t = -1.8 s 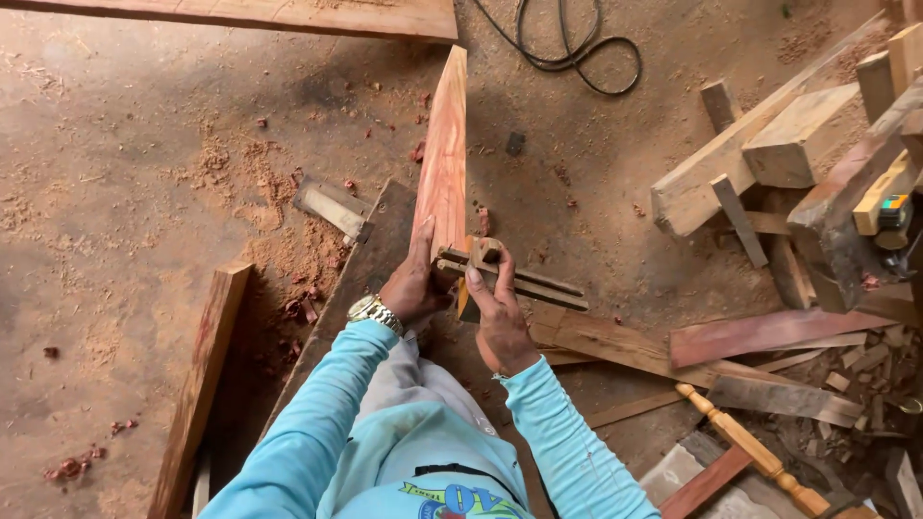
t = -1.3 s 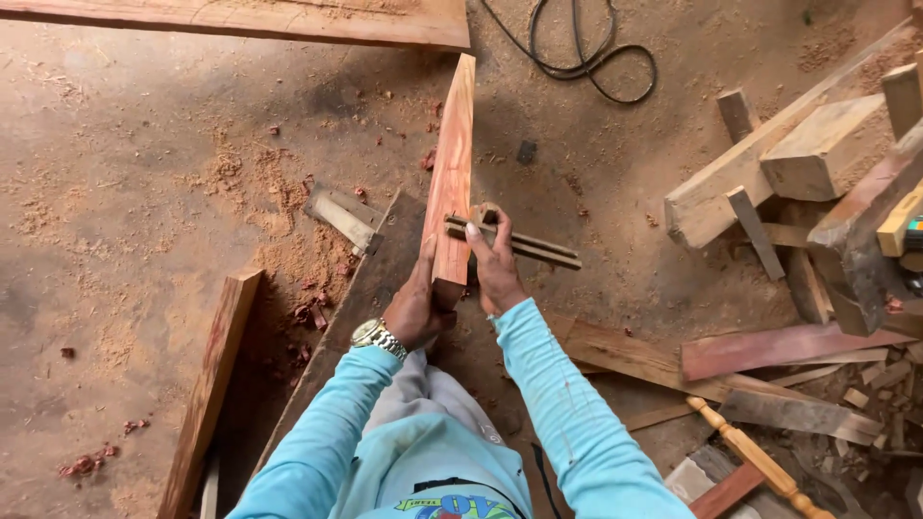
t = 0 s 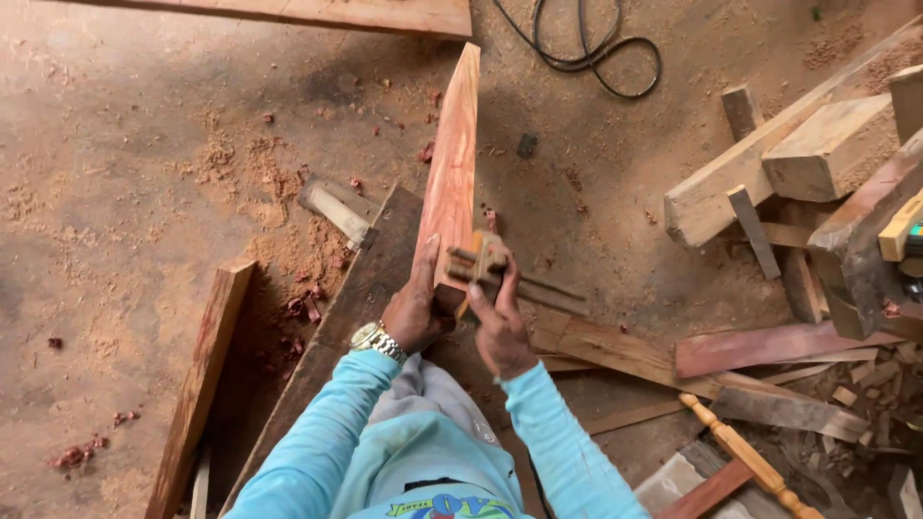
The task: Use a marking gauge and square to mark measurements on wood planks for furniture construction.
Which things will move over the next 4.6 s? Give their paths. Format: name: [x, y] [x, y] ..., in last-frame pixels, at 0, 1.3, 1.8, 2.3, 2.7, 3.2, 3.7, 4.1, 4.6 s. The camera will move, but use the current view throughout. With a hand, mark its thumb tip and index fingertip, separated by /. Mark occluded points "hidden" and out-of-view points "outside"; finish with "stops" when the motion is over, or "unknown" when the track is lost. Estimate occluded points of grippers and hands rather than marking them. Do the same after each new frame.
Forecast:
reddish wood plank: [453, 173] [474, 183] [475, 163] [469, 178] [469, 183] [472, 186] [480, 180] [468, 182] [465, 187]
wooden marking gauge: [493, 274] [519, 282] [511, 262] [503, 240] [510, 304] [521, 297] [516, 275] [510, 269] [508, 316]
left hand: [451, 319]/[431, 235] [458, 317]/[444, 244] [455, 312]/[437, 232] [458, 318]/[433, 235] [456, 319]/[438, 238] [452, 325]/[437, 257] [455, 318]/[440, 246] stops
right hand: [474, 286]/[491, 245] [496, 298]/[508, 262] [486, 265]/[494, 238] [476, 227]/[489, 205] [493, 304]/[496, 272] [527, 303]/[529, 271] [513, 263]/[512, 235] [497, 258]/[497, 233] [490, 319]/[482, 287]

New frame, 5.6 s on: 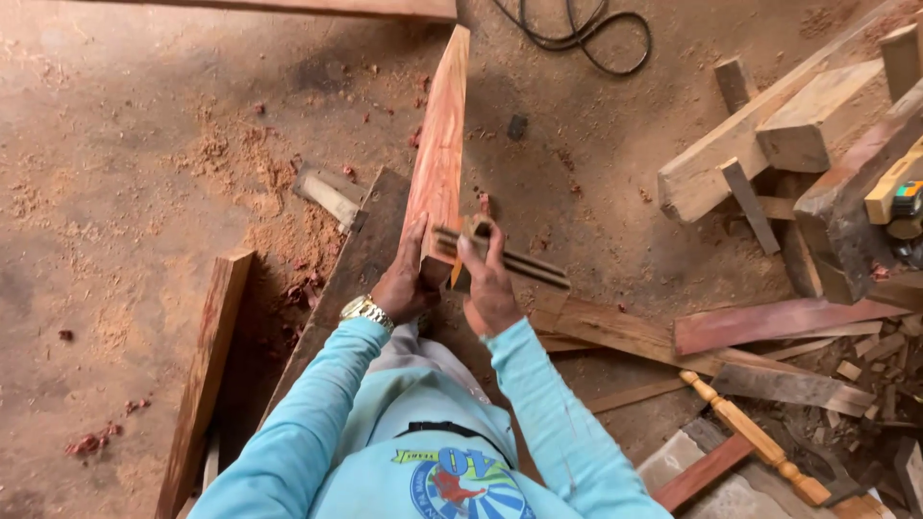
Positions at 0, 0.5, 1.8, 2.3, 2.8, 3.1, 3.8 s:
reddish wood plank: [440, 150] [441, 157] [430, 162] [430, 166] [428, 159] [427, 169] [426, 160]
wooden marking gauge: [487, 252] [485, 263] [477, 268] [477, 274] [477, 271] [476, 277] [472, 260]
right hand: [469, 242]/[470, 221] [487, 231]/[480, 210] [479, 248]/[461, 230] [485, 242]/[459, 223] [474, 255]/[466, 234] [470, 249]/[460, 231] [466, 239]/[457, 220]

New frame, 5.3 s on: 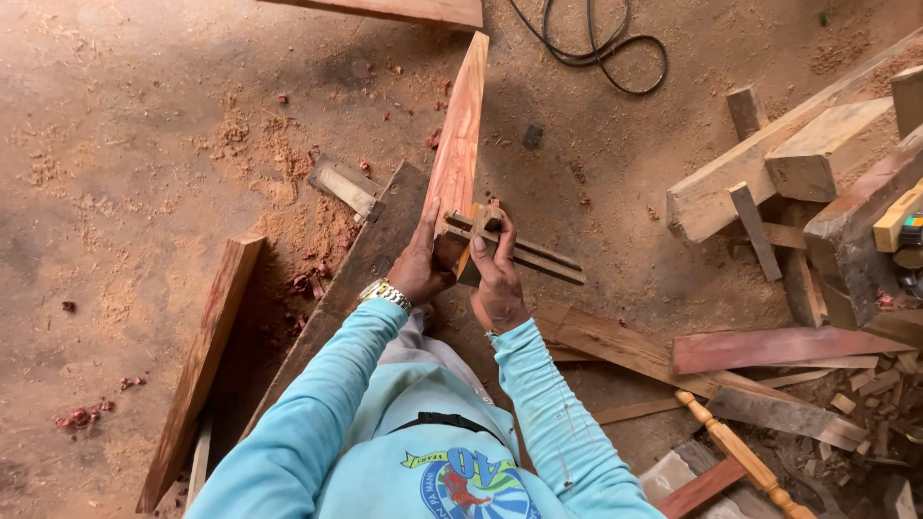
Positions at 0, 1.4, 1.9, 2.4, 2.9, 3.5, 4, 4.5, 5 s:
reddish wood plank: [457, 147] [456, 140] [465, 137] [506, 72] outside outside outside outside outside
wooden marking gauge: [496, 242] [498, 203] [536, 160] [627, 36] outside outside outside outside outside
left hand: [454, 272]/[432, 197] [442, 293]/[415, 225] [466, 260]/[436, 181] [552, 139]/[508, 69] [602, 61]/outside outside outside outside outside
right hand: [481, 240]/[482, 208] [479, 206]/[501, 176] [507, 167]/[539, 135] [591, 3]/outside outside outside outside outside outside

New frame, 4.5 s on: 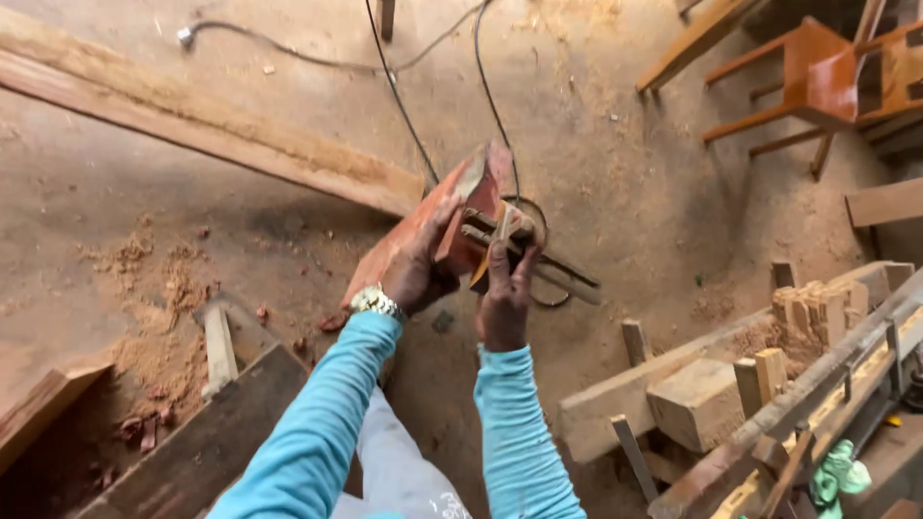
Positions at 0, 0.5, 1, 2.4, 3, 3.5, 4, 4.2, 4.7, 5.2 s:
reddish wood plank: [436, 223] [449, 220] [445, 209] [435, 195] [451, 185] [446, 225] [474, 212] [454, 249] [464, 187] [468, 172]
wooden marking gauge: [513, 245] [526, 227] [526, 199] [506, 241] [504, 229] [544, 177] [525, 247] [559, 189] [514, 220] [509, 221]
left hand: [457, 290]/[454, 214] [455, 242]/[465, 209] [465, 273]/[446, 189] [450, 249]/[443, 166] [456, 243]/[445, 166] [455, 277]/[459, 194] [474, 236]/[472, 190] [459, 295]/[459, 224] [452, 259]/[450, 174] [453, 248]/[444, 171]
right hand: [502, 249]/[518, 222] [514, 213]/[530, 189] [510, 185]/[521, 162] [498, 237]/[513, 205] [469, 238]/[501, 200] [516, 176]/[545, 149] [490, 250]/[524, 221] [533, 192]/[562, 169] [479, 227]/[510, 196] [473, 241]/[507, 209]

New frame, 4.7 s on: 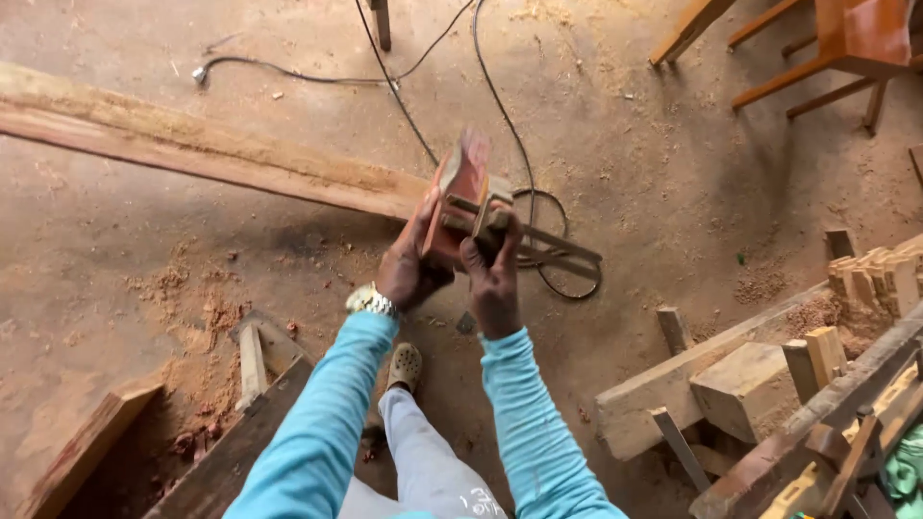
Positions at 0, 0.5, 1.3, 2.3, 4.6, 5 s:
reddish wood plank: [453, 202] [456, 187] [445, 252] [467, 283] [231, 514] outside
wooden marking gauge: [505, 231] [499, 232] [528, 173] [581, 243] hidden [353, 429]
left hand: [449, 274]/[435, 191] [450, 263]/[432, 189] [445, 267]/[441, 213] [432, 316]/[418, 279] outside/[223, 516] outside
right hand: [469, 241]/[498, 206] [465, 255]/[497, 220] [499, 165]/[520, 137] [578, 231]/[592, 212] [448, 416]/[440, 415] [342, 426]/[338, 425]

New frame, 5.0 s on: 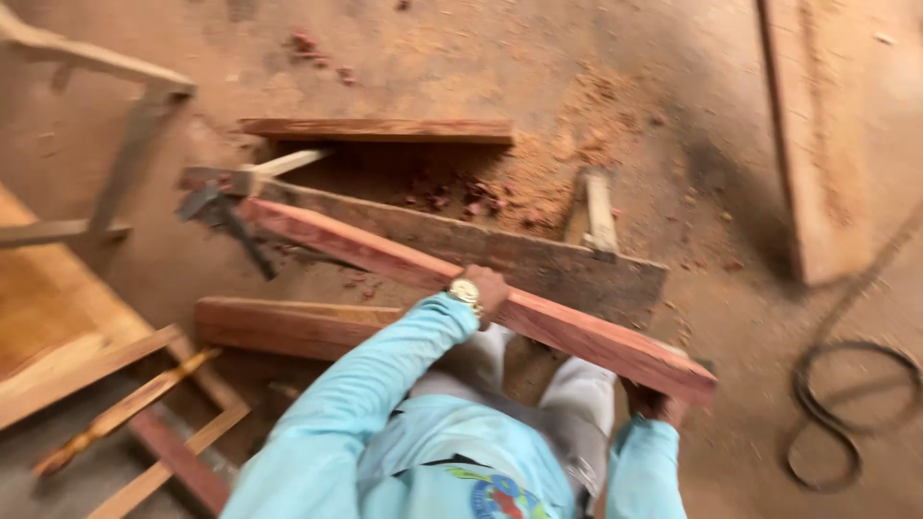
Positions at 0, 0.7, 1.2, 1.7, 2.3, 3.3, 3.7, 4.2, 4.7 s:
reddish wood plank: [483, 298] [472, 263] [502, 280] [525, 287] [542, 283] [543, 290] stops
wooden marking gauge: [678, 368] [613, 409] [605, 359] [591, 345] [618, 349] [618, 352] [609, 351] [629, 355] [678, 368]
left hand: [481, 316]/[490, 302] [512, 290]/[508, 280] [511, 306]/[539, 274] stops
right hand: [679, 357]/[663, 346] [629, 405]/[640, 401] [603, 349]/[630, 357] [589, 325]/[609, 336] [609, 328]/[628, 341] [626, 332]/[646, 347] [617, 331]/[639, 350] [633, 336]/[653, 350] [674, 349]/[699, 363]

